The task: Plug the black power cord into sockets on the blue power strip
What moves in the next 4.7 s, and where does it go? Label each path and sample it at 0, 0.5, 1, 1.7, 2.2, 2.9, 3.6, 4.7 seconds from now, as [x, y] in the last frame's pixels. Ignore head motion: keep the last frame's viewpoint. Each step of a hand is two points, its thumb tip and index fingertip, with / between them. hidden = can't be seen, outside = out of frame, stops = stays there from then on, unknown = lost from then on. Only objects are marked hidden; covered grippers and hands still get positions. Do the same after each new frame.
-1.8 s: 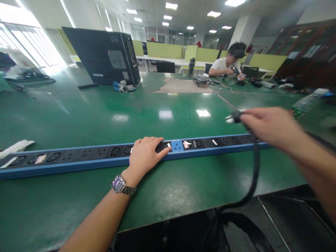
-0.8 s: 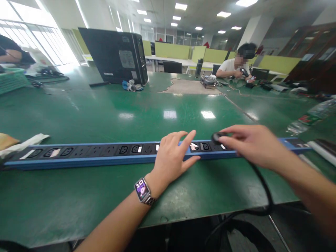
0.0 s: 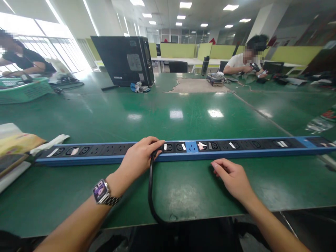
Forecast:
black power cord with plug: [151, 178] [194, 171] [199, 171] [265, 189] [263, 191] [255, 173] [247, 179] [247, 180]
left hand: [160, 150]/[164, 143] [195, 145]/[194, 136] [200, 145]/[201, 138] [209, 156]/[208, 142] [204, 156]/[206, 148] [203, 153]/[204, 153] [211, 144]/[213, 145] [211, 145]/[211, 146]
right hand: [214, 165]/[212, 169] [213, 165]/[211, 171] [219, 156]/[213, 160] [229, 147]/[227, 151] [249, 170]/[251, 172] [231, 140]/[232, 141] [224, 144]/[226, 143] [224, 144]/[226, 142]

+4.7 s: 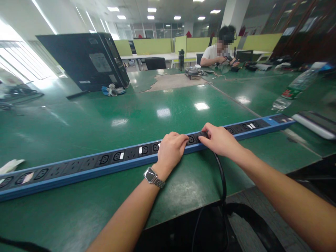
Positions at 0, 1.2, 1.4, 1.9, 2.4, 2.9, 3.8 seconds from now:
black power cord with plug: [220, 168] [220, 168] [221, 168] [221, 168] [221, 168] [227, 160] [270, 152]
left hand: [187, 140]/[188, 140] [187, 142]/[185, 140] [184, 138]/[185, 139] [185, 137]/[184, 138] [188, 139]/[187, 140] [192, 153]/[189, 146] [182, 153]/[174, 136]
right hand: [200, 136]/[203, 134] [200, 137]/[203, 135] [200, 137]/[203, 135] [200, 137]/[202, 135] [200, 137]/[203, 135] [211, 122]/[213, 120] [239, 126]/[239, 124]

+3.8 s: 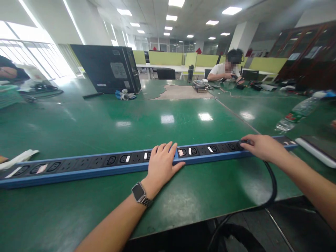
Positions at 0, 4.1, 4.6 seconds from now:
black power cord with plug: [271, 173] hidden [250, 147]

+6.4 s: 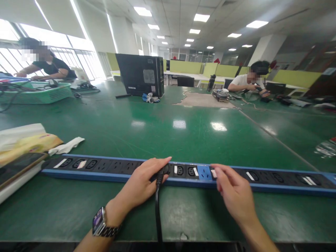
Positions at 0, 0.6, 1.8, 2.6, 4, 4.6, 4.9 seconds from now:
black power cord with plug: [158, 196] [162, 195] [156, 188] [213, 197] [260, 203] [266, 206] [275, 199]
left hand: [165, 176]/[172, 159] [168, 170]/[170, 157] [168, 164]/[169, 152] [204, 174]/[211, 165] [248, 180]/[247, 170] [206, 186]/[202, 162] [205, 184]/[202, 162]
right hand: [215, 170]/[210, 167] [239, 205]/[237, 205] [237, 206]/[235, 207] [238, 205]/[235, 208] [266, 186]/[255, 183] [242, 173]/[242, 174] [260, 166]/[256, 162]

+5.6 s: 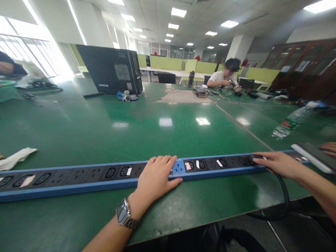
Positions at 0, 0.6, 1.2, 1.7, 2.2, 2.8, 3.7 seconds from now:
black power cord with plug: [237, 182] [237, 184] [210, 188] [186, 194] [141, 184] [129, 198] [185, 191]
left hand: [180, 178]/[177, 158] [180, 179]/[177, 158] [181, 179]/[175, 155] [174, 173]/[175, 154] [156, 152]/[152, 139] [142, 174]/[142, 163] [179, 175]/[178, 158]

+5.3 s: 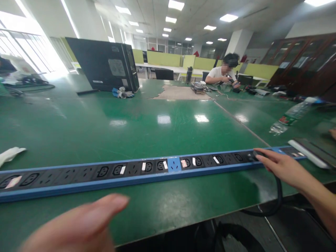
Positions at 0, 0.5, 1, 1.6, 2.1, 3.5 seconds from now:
black power cord with plug: [279, 183] [277, 186] [279, 179] [130, 200] [118, 202] [181, 190]
right hand: [256, 157]/[252, 152] [256, 157]/[248, 154] [252, 148]/[251, 145] [172, 160]/[173, 154] [191, 160]/[193, 159] [196, 159]/[195, 161]

